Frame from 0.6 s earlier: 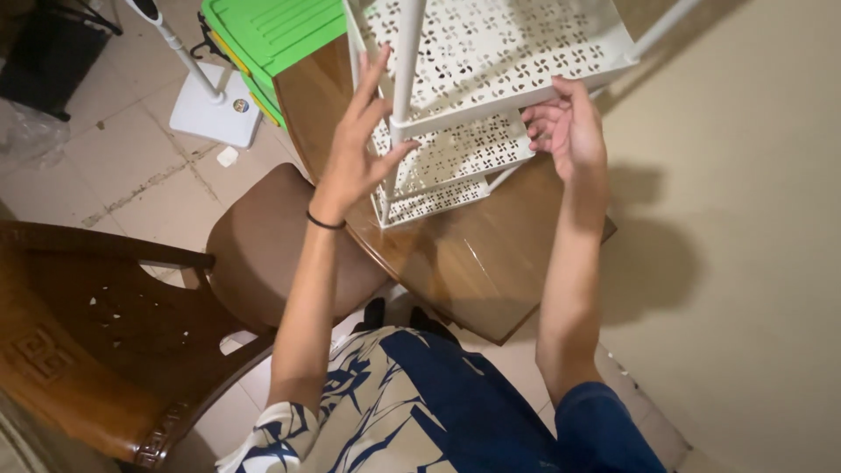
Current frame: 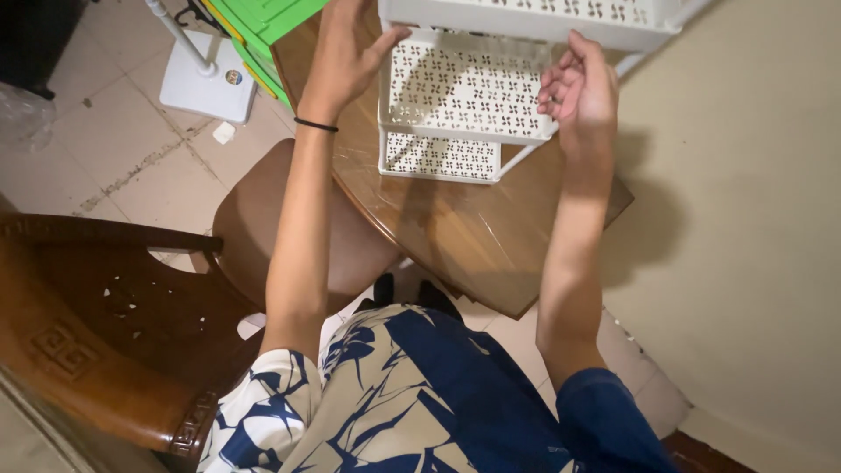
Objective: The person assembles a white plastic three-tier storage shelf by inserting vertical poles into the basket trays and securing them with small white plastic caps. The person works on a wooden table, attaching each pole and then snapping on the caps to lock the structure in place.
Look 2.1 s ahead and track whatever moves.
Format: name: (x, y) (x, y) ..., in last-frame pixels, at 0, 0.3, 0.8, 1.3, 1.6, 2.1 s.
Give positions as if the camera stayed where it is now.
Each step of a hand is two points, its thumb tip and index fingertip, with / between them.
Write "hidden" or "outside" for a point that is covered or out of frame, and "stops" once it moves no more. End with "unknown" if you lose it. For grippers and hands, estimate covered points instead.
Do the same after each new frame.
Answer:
small white plastic cap: hidden hidden hidden (395, 124) (396, 119) (424, 149)
left hand: (407, 31)/outside (408, 42)/outside (380, 139)/(389, 109) (365, 173)/(347, 126) (351, 186)/(345, 153) (421, 157)/(416, 139)
right hand: (582, 36)/(566, 61) (551, 93)/(548, 103) (495, 182)/(491, 182) (389, 131)/(386, 122) (389, 127)/(389, 119) (424, 159)/(424, 135)

